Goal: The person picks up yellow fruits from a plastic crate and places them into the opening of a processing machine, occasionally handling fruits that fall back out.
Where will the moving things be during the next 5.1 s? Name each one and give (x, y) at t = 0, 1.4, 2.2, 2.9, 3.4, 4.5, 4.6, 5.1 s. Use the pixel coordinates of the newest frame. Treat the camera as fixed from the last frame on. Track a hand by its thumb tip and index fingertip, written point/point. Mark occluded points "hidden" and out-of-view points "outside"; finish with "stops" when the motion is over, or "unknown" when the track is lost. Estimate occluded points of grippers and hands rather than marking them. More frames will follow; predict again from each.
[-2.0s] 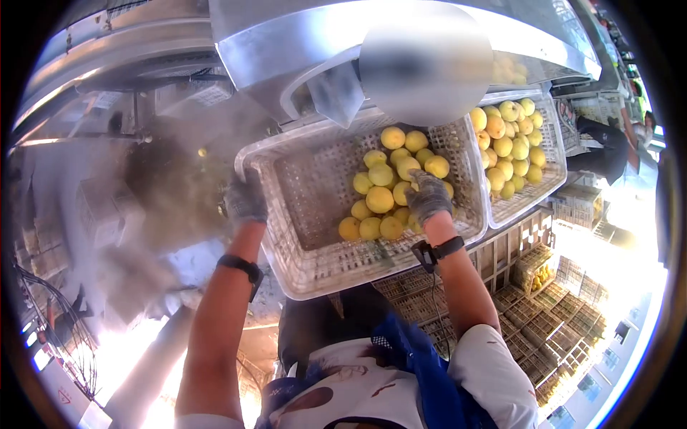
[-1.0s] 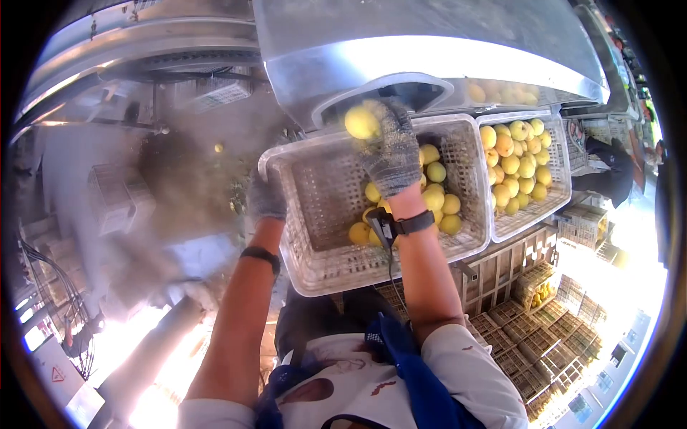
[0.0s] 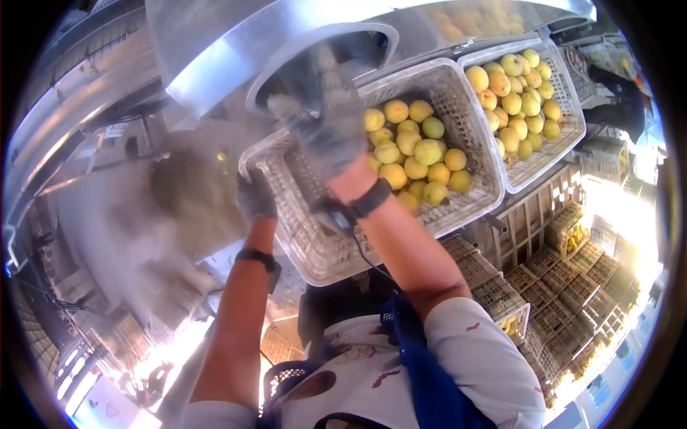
yellow fruit: (372, 119) (372, 119) (376, 119) (378, 125) (316, 87) hidden hidden hidden
right hand: (284, 90)/(309, 62) (303, 110)/(334, 66) (369, 130)/(368, 121) (363, 132)/(383, 110) (314, 98)/(314, 65) (399, 113)/(402, 100) (394, 112)/(398, 100) (380, 126)/(404, 99)

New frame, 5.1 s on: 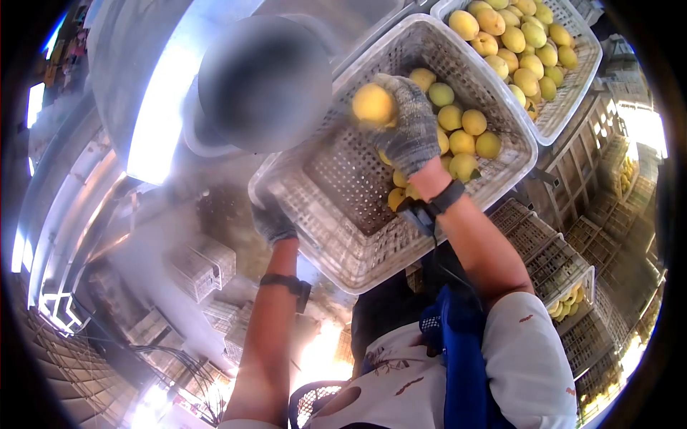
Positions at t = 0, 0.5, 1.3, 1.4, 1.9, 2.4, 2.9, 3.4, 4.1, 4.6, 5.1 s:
yellow fruit: (372, 104) (276, 114) hidden hidden hidden hidden hidden hidden hidden hidden hidden
yellow fruit: (408, 122) (408, 122) (408, 122) (408, 122) (390, 110) (265, 110) (254, 110) hidden hidden hidden hidden
yellow fruit: (390, 140) (390, 140) (390, 140) (390, 140) (390, 140) (390, 140) (390, 140) (390, 140) (375, 130) (279, 114) (267, 96)
right hand: (366, 115)/(379, 77) (276, 139)/(283, 91) (354, 146)/(353, 121) (410, 134)/(407, 118) (391, 120)/(391, 94) (263, 131)/(276, 78) (270, 126)/(276, 81) (250, 129)/(272, 69) (373, 142)/(382, 127) (283, 127)/(278, 86) (259, 127)/(271, 77)

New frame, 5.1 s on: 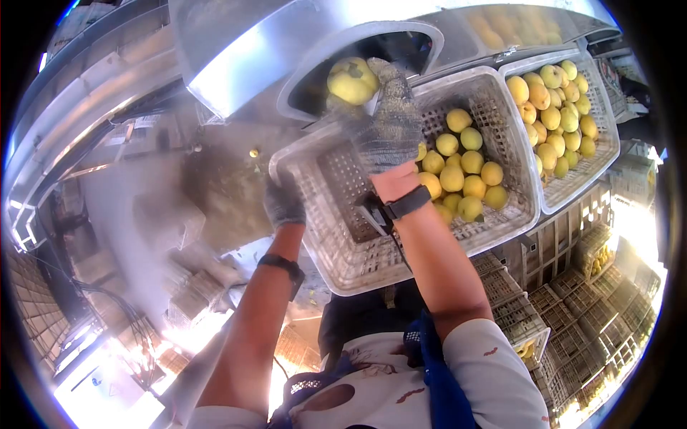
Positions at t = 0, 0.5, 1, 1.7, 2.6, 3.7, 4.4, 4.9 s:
yellow fruit: (352, 80) (342, 83) (335, 71) hidden hidden hidden hidden hidden
yellow fruit: (420, 151) (420, 151) (420, 151) (413, 150) (422, 115) hidden hidden hidden
yellow fruit: (407, 174) (407, 174) (407, 174) (407, 174) (407, 174) (407, 174) (398, 165) (386, 152)
right hand: (334, 106)/(366, 66) (323, 101)/(366, 64) (307, 73)/(357, 37) (421, 155)/(420, 147) (401, 115)/(434, 97) (296, 68)/(342, 16) (407, 175)/(404, 164) (376, 172)/(392, 126)

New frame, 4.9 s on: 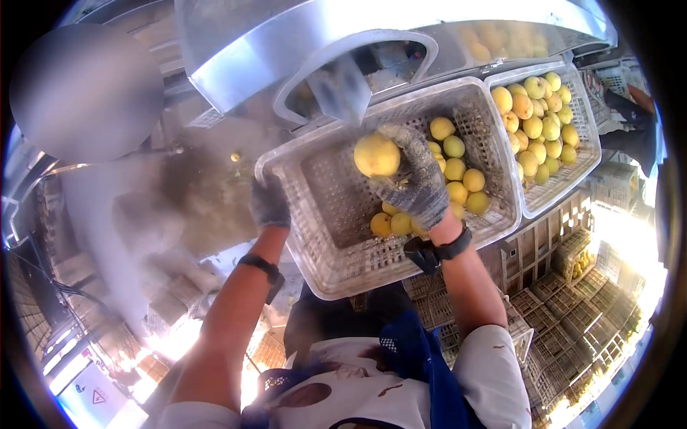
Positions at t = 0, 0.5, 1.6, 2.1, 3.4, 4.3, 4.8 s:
yellow fruit: (377, 156) (342, 100) (332, 75) hidden hidden hidden hidden
yellow fruit: (433, 164) (433, 164) (433, 164) (431, 164) (348, 103) hidden hidden
right hand: (365, 175)/(382, 131) (329, 117)/(354, 71) (311, 88)/(351, 51) (419, 160)/(428, 145) (330, 118)/(368, 85) (311, 68)/(339, 38) (416, 189)/(419, 164)

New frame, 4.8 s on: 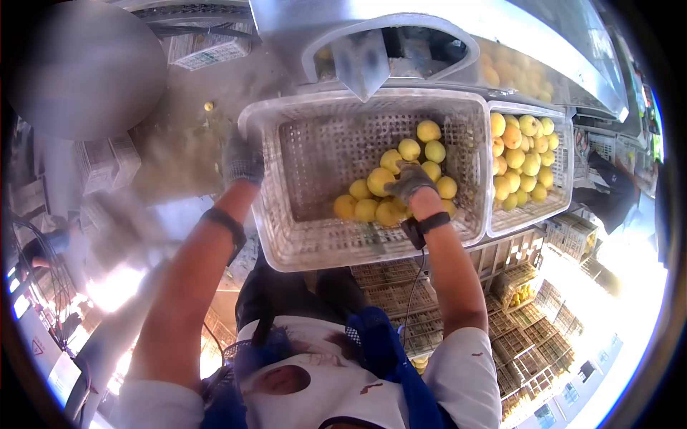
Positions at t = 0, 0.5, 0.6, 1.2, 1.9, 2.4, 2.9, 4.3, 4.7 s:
yellow fruit: (381, 181) (369, 160) (374, 145) (361, 63) (360, 53) hidden hidden hidden hidden
right hand: (391, 181)/(400, 158) (365, 179)/(380, 142) (357, 170)/(387, 119) (329, 80)/(385, 46) (326, 54)/(375, 31) (350, 143)/(375, 118) (382, 223)/(387, 209) (351, 97)/(392, 69) (353, 88)/(387, 69)

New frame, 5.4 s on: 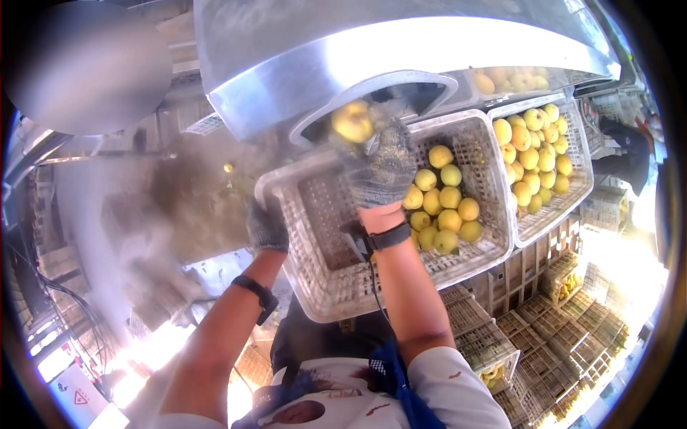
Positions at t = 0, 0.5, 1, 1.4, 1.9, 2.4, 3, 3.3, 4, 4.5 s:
yellow fruit: (425, 179) (425, 179) (425, 179) (415, 175) (367, 157) (361, 139) (355, 119) (347, 108) hidden hidden
yellow fruit: (412, 196) (412, 196) (412, 196) (412, 196) (412, 196) (412, 196) (412, 196) (405, 199) (386, 204) (384, 189)
right hand: (333, 137)/(370, 109) (304, 95)/(342, 63) (432, 190)/(426, 177) (414, 182)/(420, 161) (353, 172)/(388, 132) (362, 140)/(381, 119) (339, 134)/(374, 102) (329, 115)/(360, 83) (395, 198)/(395, 194) (378, 200)/(388, 183)

